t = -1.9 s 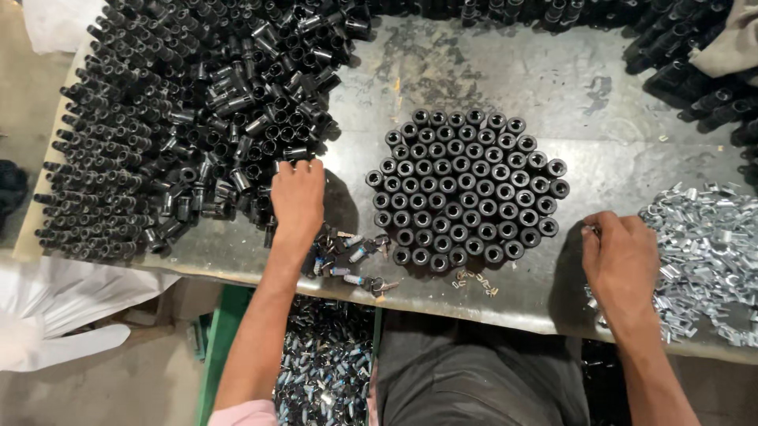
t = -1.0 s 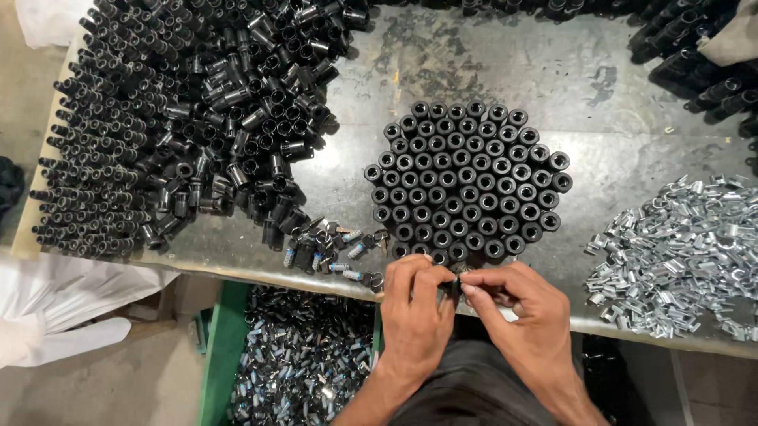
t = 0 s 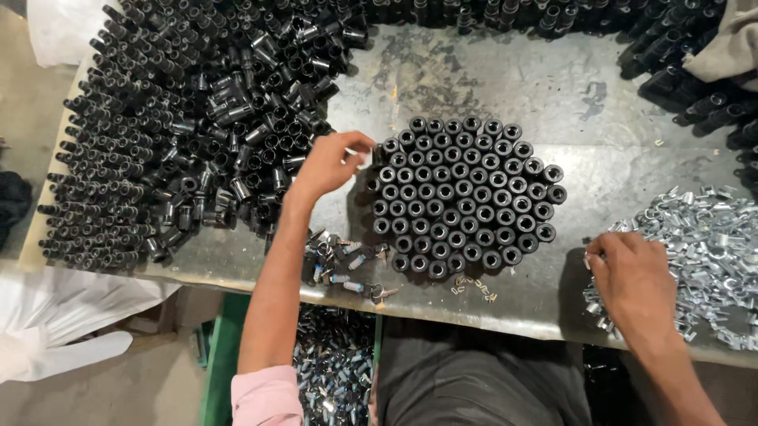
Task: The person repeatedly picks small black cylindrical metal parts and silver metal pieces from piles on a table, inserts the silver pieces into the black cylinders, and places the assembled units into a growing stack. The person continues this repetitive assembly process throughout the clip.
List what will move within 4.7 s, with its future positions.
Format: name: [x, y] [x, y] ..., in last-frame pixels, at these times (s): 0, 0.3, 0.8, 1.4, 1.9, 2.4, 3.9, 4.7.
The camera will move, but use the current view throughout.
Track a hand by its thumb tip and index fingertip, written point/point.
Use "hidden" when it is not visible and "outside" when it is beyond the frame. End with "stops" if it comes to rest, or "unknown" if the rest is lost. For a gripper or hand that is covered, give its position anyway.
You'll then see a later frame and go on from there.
black metal cylinder: hidden hidden hidden [315, 108] [344, 166] [459, 283] [372, 174] [372, 174]
small silver metal piece: hidden hidden [586, 247] [579, 252] [583, 262] [467, 286] hidden hidden
small silver metal piece: hidden hidden hidden hidden hidden hidden [574, 270] [540, 288]
left hand: [353, 159]/[369, 148] [350, 148]/[366, 132] [377, 165]/[383, 144] [321, 136]/[328, 119] [353, 172]/[349, 153] [455, 292]/[457, 259] [356, 160]/[365, 159] [391, 195]/[378, 182]
right hand: [589, 257]/[593, 249] [581, 253]/[596, 236] [582, 253]/[591, 243] [579, 256]/[592, 249] [589, 265]/[582, 254] [475, 292]/[474, 277] [572, 276]/[582, 265] [549, 290]/[546, 277]

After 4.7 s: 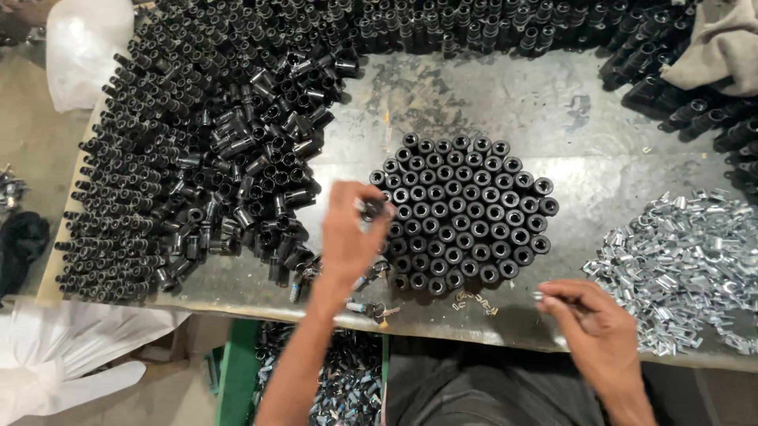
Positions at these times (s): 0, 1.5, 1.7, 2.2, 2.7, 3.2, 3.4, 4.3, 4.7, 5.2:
black metal cylinder: [374, 209] [453, 110] [454, 126] stops
black metal cylinder: hidden hidden hidden hidden [310, 164] [389, 253] [422, 282] [544, 246] [547, 190] [547, 190]
black metal cylinder: hidden hidden hidden hidden hidden hidden hidden hidden [344, 215] [430, 277]
small silver metal piece: hidden hidden hidden hidden [577, 255] [562, 260] [478, 288] hidden hidden hidden
left hand: [388, 209]/[374, 198] [355, 222]/[330, 201] [291, 182]/[247, 169] [300, 170]/[287, 162] [320, 169]/[304, 151] [400, 266]/[393, 236] [432, 285]/[422, 261] [438, 273]/[429, 252] [353, 221]/[342, 207] [434, 285]/[422, 262]
right hand: [549, 298]/[544, 284] [455, 117]/[459, 97] [447, 130]/[450, 123] [604, 238]/[619, 224] [586, 258]/[593, 248] [566, 271]/[562, 253] [493, 296]/[484, 283] [547, 259]/[563, 236] [566, 176]/[562, 164] [586, 245]/[590, 238]

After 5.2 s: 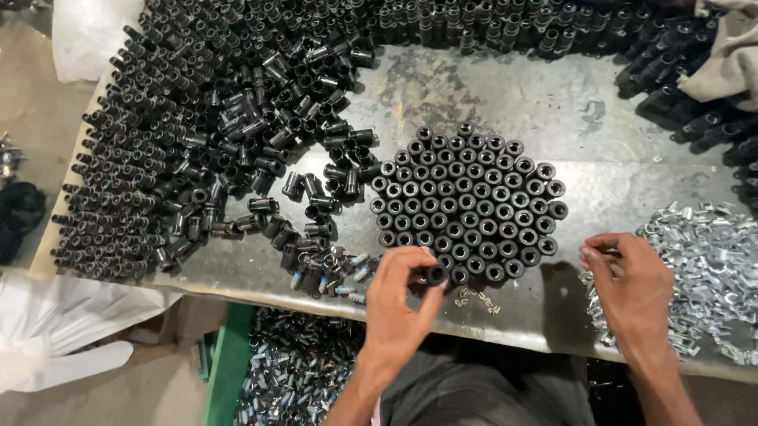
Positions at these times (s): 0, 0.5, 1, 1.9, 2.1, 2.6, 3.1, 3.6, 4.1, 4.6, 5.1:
black metal cylinder: [435, 275] [459, 286] [470, 308] [452, 340] [447, 339] [441, 322] [420, 291] stops
black metal cylinder: [352, 181] [352, 181] [352, 181] [352, 181] [352, 181] [352, 181] [352, 181] [352, 181] [352, 181] [350, 181] [446, 307]
small silver metal piece: hidden [604, 253] [569, 264] [457, 337] [447, 339] hidden hidden hidden hidden hidden hidden
small silver metal piece: hidden hidden hidden hidden hidden hidden hidden hidden hidden [593, 261] [513, 306]
left hand: [439, 282]/[428, 259] [466, 297]/[458, 268] [485, 313]/[460, 295] [454, 346]/[448, 325] [447, 352]/[435, 328] [446, 325]/[434, 311] [427, 304]/[402, 284] [367, 280]/[363, 265] [346, 241]/[346, 233] [354, 193]/[345, 163] [445, 317]/[436, 290]
right hand: [589, 250]/[594, 243] [600, 257]/[603, 242] [569, 266]/[570, 251] [459, 381]/[455, 341] [471, 362]/[463, 332] [452, 322]/[455, 307] [460, 318]/[470, 292] [496, 330]/[494, 324] [587, 269]/[598, 257] [599, 262]/[598, 251] [526, 308]/[517, 293]

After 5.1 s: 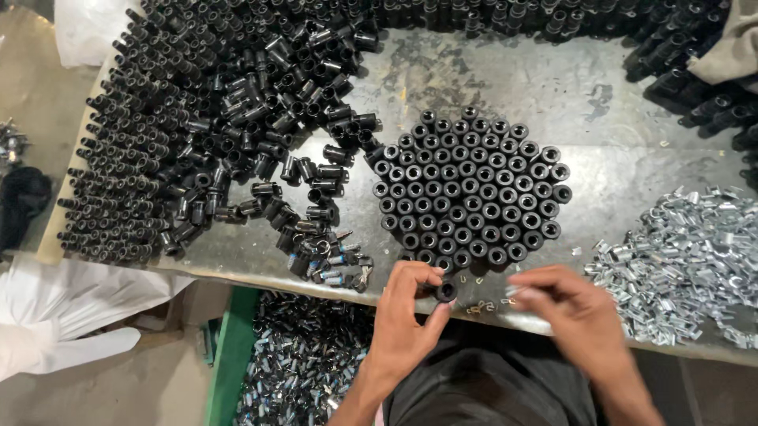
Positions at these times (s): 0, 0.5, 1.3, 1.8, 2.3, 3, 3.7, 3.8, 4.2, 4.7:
black metal cylinder: [445, 290] [441, 316] [391, 244] stops
black metal cylinder: [338, 155] [338, 155] [329, 158] [444, 289] [439, 313] [387, 265] stops
black metal cylinder: hidden hidden hidden [339, 153] [339, 153] [332, 157] [433, 284] [440, 285] [452, 293] [432, 320]
small silver metal piece: [513, 291] [447, 308] hidden hidden hidden hidden hidden hidden hidden hidden
small silver metal piece: hidden hidden [612, 245] [472, 298] hidden hidden hidden hidden hidden hidden
small silver metal piece: hidden hidden hidden hidden hidden [592, 248] [506, 292] [477, 298] [465, 298] hidden
left hand: [445, 301]/[436, 275] [451, 318]/[439, 297] [326, 169]/[330, 152] [439, 308]/[439, 279] [437, 326]/[432, 298] [327, 169]/[333, 148] [435, 298]/[425, 271] [439, 295]/[430, 269] [448, 306]/[447, 276] [432, 324]/[418, 303]
right hand: [526, 293]/[517, 279] [453, 344]/[449, 310] [612, 256]/[613, 240] [485, 303]/[478, 290] [457, 348]/[449, 315] [596, 257]/[599, 244] [516, 291]/[504, 281] [492, 299]/[482, 293] [475, 303]/[466, 289] [448, 352]/[452, 312]

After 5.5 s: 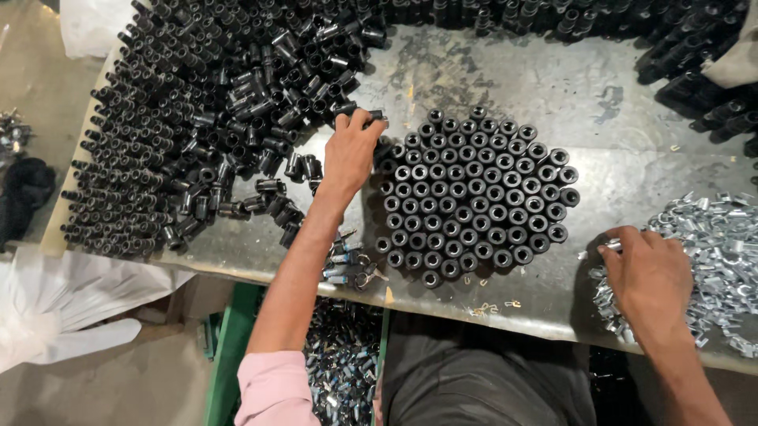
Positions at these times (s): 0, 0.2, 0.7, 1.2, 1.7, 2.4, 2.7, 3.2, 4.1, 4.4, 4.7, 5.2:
black metal cylinder: [358, 125] [359, 140] [445, 281] [459, 292] [441, 317] [382, 261] stops
black metal cylinder: [383, 155] [383, 155] [383, 155] [383, 155] [383, 155] [385, 152] [368, 166] [452, 292] [381, 226] stops
black metal cylinder: hidden hidden hidden hidden hidden hidden hidden [358, 138] [358, 138] [353, 136] [361, 144] [445, 276]
small silver metal piece: [612, 244] [634, 239] [455, 292] [474, 292] hidden hidden hidden hidden hidden hidden hidden hidden
small silver metal piece: hidden hidden hidden hidden hidden [607, 243] [599, 279] [462, 294] hidden hidden hidden hidden
small silver metal piece: hidden hidden hidden hidden hidden hidden hidden hidden hidden hidden [606, 258] [587, 253]
left hand: [367, 143]/[378, 125] [358, 149]/[355, 124] [444, 290]/[443, 263] [448, 307]/[457, 274] [434, 333]/[443, 303] [385, 158]/[384, 141] [368, 172]/[363, 152] [450, 301]/[449, 276] [361, 230]/[375, 209] [360, 151]/[359, 127] [364, 160]/[358, 133] [444, 284]/[440, 255]
right hand: [609, 249]/[614, 238] [634, 239]/[633, 233] [467, 298]/[460, 284] [484, 296]/[480, 284] [457, 361]/[448, 320] [614, 250]/[611, 238] [605, 285]/[600, 270] [473, 304]/[471, 290] [608, 265]/[617, 254] [604, 266]/[612, 254] [606, 268]/[608, 255] [590, 251]/[595, 245]

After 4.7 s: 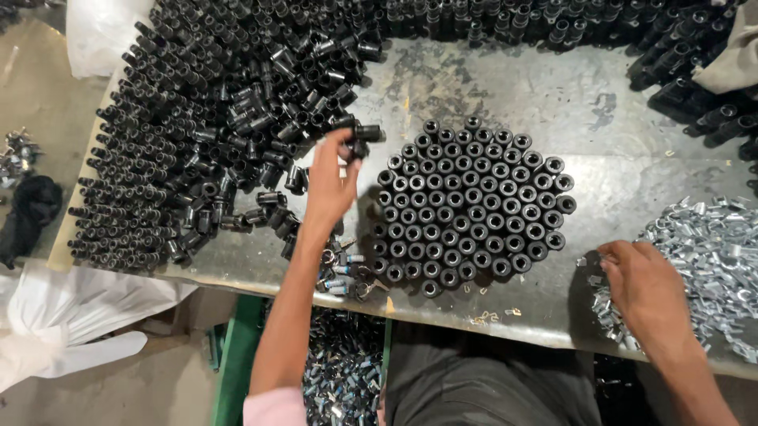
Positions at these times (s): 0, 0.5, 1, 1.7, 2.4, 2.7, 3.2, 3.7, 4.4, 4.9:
black metal cylinder: [354, 148] [438, 275] [458, 297] [371, 214] stops
black metal cylinder: [370, 133] [370, 133] [370, 133] [370, 133] [412, 216] [458, 272] [454, 290] [354, 197] [366, 201] [366, 201]
black metal cylinder: hidden hidden [346, 154] [346, 154] [346, 154] [346, 154] [346, 154] [346, 154] [350, 160] [422, 289]
small silver metal piece: [602, 254] [582, 250] [468, 293] hidden hidden hidden hidden hidden hidden hidden
small silver metal piece: hidden hidden hidden [604, 251] [604, 253] [519, 279] [462, 288] hidden hidden hidden
left hand: [358, 164]/[352, 138] [439, 284]/[434, 256] [448, 308]/[466, 279] [350, 201]/[362, 178] [409, 230]/[415, 203] [454, 283]/[446, 255] [448, 307]/[464, 275] [355, 205]/[360, 183] [348, 171]/[339, 148] [428, 296]/[424, 262]
right hand: [602, 264]/[603, 251] [585, 248]/[590, 242] [479, 311]/[471, 295] [600, 259]/[608, 247] [606, 262]/[601, 241] [530, 286]/[520, 268] [472, 305]/[466, 288] [601, 261]/[619, 248] [607, 256]/[606, 245] [603, 254]/[603, 238]

